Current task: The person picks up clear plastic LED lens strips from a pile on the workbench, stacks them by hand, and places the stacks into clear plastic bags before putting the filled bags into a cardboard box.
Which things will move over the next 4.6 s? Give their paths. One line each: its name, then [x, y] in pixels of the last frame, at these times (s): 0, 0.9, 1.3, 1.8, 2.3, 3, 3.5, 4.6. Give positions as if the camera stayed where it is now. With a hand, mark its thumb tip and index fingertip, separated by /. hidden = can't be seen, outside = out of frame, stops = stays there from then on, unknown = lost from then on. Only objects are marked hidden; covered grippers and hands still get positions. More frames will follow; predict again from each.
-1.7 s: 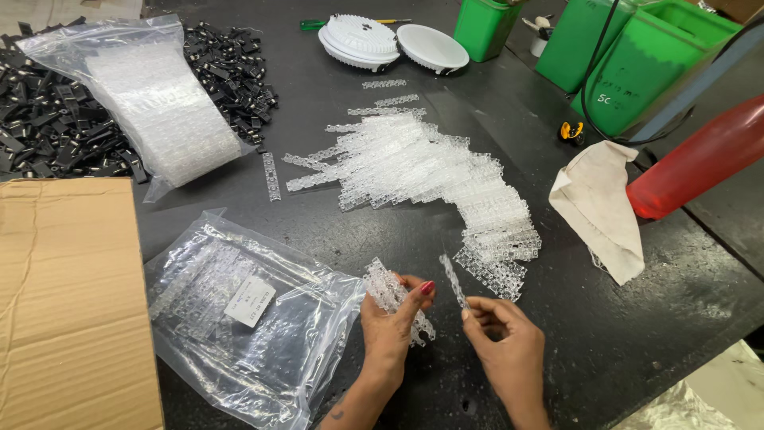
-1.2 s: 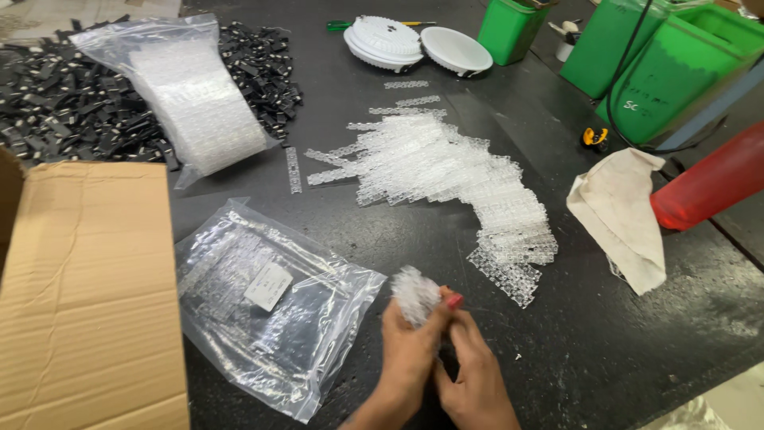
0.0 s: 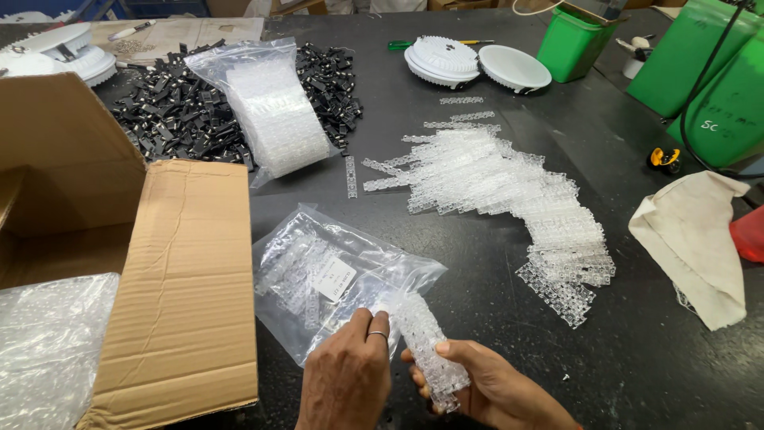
clear plastic bag with white label: [334, 284] [343, 290] [342, 288] [342, 291] [328, 301] stops
stack of clear lens strips: [430, 349] [423, 348] [381, 305] hidden hidden hidden hidden hidden
stack of clear lens strips: hidden hidden hidden hidden hidden [485, 305] [454, 307] [456, 309]
left hand: [372, 338]/[377, 316] [403, 344]/[407, 319] [405, 334]/[409, 311] [426, 354]/[418, 322] [528, 300]/[538, 294] [476, 288]/[488, 286] [462, 282]/[473, 294] [463, 281]/[473, 284]
right hand: [441, 346]/[413, 357] [440, 335]/[416, 345] [405, 311]/[381, 319] [472, 345]/[455, 334] [572, 309]/[576, 304] [537, 320]/[539, 310] [548, 325]/[560, 311] [580, 302]/[578, 286]

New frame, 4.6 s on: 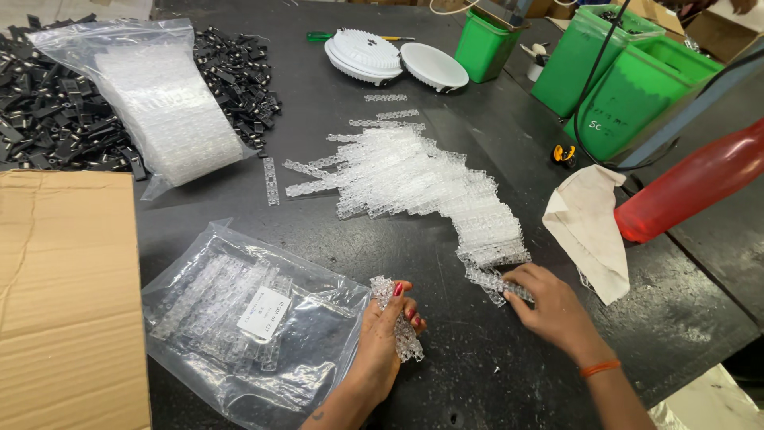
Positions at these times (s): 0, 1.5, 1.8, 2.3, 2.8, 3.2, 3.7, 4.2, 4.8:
stack of clear lens strips: [395, 318] [390, 310] [395, 318] [398, 318] [397, 317] [385, 303] [397, 314] stops
left hand: [401, 289]/[410, 289] [414, 297]/[408, 293] [404, 292]/[406, 300] [407, 291]/[410, 295] [410, 292]/[410, 294] [409, 292]/[401, 277] [406, 294]/[406, 286] [403, 292]/[403, 286] [423, 300]/[403, 283]
right hand: [509, 295]/[507, 280] [410, 330]/[414, 314] [481, 292]/[510, 275] [475, 333]/[493, 314] [485, 324]/[481, 303] [410, 339]/[408, 311] [526, 286]/[514, 258] [509, 303]/[499, 290] [426, 331]/[421, 318]

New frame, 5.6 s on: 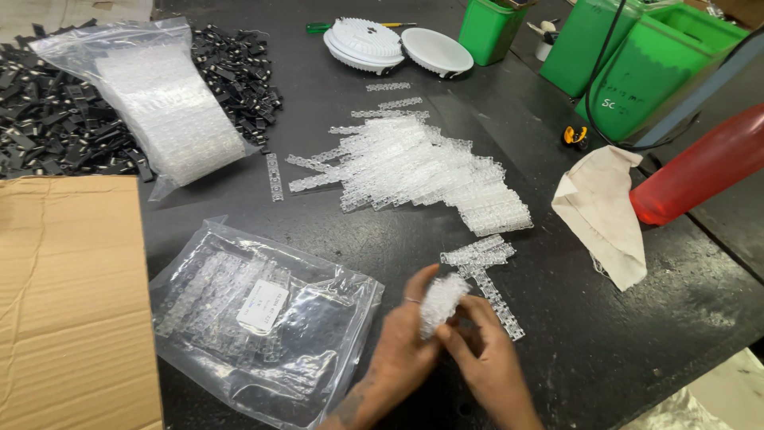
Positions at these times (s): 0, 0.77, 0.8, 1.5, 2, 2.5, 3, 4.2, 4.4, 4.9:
clear plastic bag with white label: [257, 318] [257, 318] [257, 318] [255, 321] [261, 315] [274, 315] [253, 322] stops
stack of clear lens strips: [442, 305] [443, 341] [438, 347] [375, 376] [367, 360] [324, 326] hidden hidden hidden hidden
left hand: [445, 319]/[423, 267] [411, 391]/[366, 327] [404, 395]/[357, 331] [319, 365]/[314, 362] [334, 366]/[329, 362] [347, 370]/[347, 362] [489, 351]/[470, 346] [393, 260]/[385, 286] [391, 259]/[397, 285] [424, 269]/[424, 270]
right hand: [446, 324]/[447, 296] [445, 318]/[425, 313] [439, 321]/[418, 317] [359, 348]/[351, 367] [358, 328]/[335, 340] [337, 324]/[324, 308] [496, 314]/[498, 308] [476, 267]/[469, 244] [477, 267]/[476, 260] [437, 285]/[435, 278]

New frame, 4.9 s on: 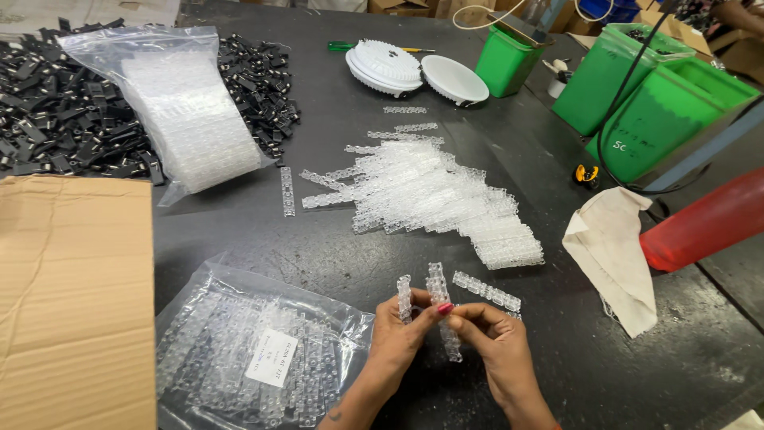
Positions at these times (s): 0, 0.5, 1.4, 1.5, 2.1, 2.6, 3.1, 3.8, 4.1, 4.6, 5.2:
stack of clear lens strips: [406, 305] [393, 303] [398, 308] [396, 311] [402, 305] [403, 305] [404, 304] [404, 304] [399, 303] [396, 303] [388, 297]
clear lens strip: [489, 315] [489, 315] [489, 315] [489, 315] [489, 315] [489, 315] [489, 315] [489, 315] [493, 314] [480, 299] hidden
left hand: [445, 306]/[442, 306] [425, 294]/[429, 297] [405, 280]/[406, 301] [412, 279]/[412, 301] [438, 298]/[439, 288] [434, 299]/[439, 299] [434, 297]/[434, 291] [405, 280]/[420, 296] [400, 277]/[416, 289] [406, 283]/[410, 282] [397, 275]/[401, 281]
right hand: [454, 322]/[451, 314] [464, 314]/[461, 309] [495, 301]/[502, 284] [497, 302]/[504, 290] [445, 318]/[440, 305] [458, 314]/[455, 304] [455, 312]/[444, 312] [491, 298]/[496, 287] [500, 319]/[502, 304] [487, 312]/[482, 301] [434, 298]/[434, 280]

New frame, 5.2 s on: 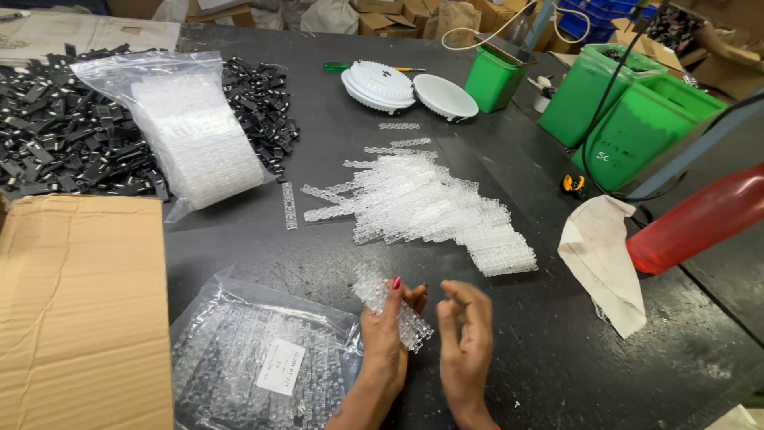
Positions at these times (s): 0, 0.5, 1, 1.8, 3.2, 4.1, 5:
stack of clear lens strips: [392, 307] [411, 297] [406, 299] [416, 306] [404, 310] [394, 300] [368, 299]
left hand: [400, 285]/[404, 292] [434, 303]/[431, 310] [436, 300]/[429, 305] [446, 316]/[441, 314] [436, 304]/[394, 300] [417, 296]/[411, 298] [406, 302]/[399, 299]
right hand: [438, 306]/[437, 289] [504, 234]/[486, 205] [499, 267]/[500, 258] [468, 330]/[471, 319] [442, 338]/[438, 324] [456, 333]/[449, 315] [529, 326]/[523, 321]

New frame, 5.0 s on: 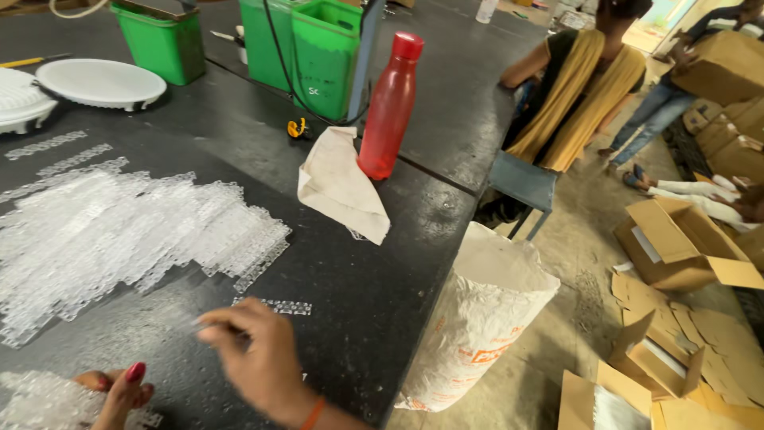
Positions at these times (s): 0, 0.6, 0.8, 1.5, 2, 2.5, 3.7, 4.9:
stack of clear lens strips: [60, 401] [53, 415] outside [31, 423] [24, 421] [136, 391] outside [38, 424]
clear lens strip: [272, 306] [272, 306] [272, 306] [215, 315] hidden hidden hidden hidden
left hand: [133, 360]/[120, 363] [90, 343]/[75, 345] [49, 364]/[35, 365] [64, 389]/[71, 386] [54, 396]/[45, 388] [151, 400]/[122, 387] [46, 398]/[48, 397] [80, 394]/[64, 389]
right hand: [203, 332]/[203, 327] [139, 410]/[145, 414] outside [225, 340]/[229, 328] outside/[70, 426] [217, 294]/[206, 280] [172, 381]/[175, 369] outside/[84, 420]

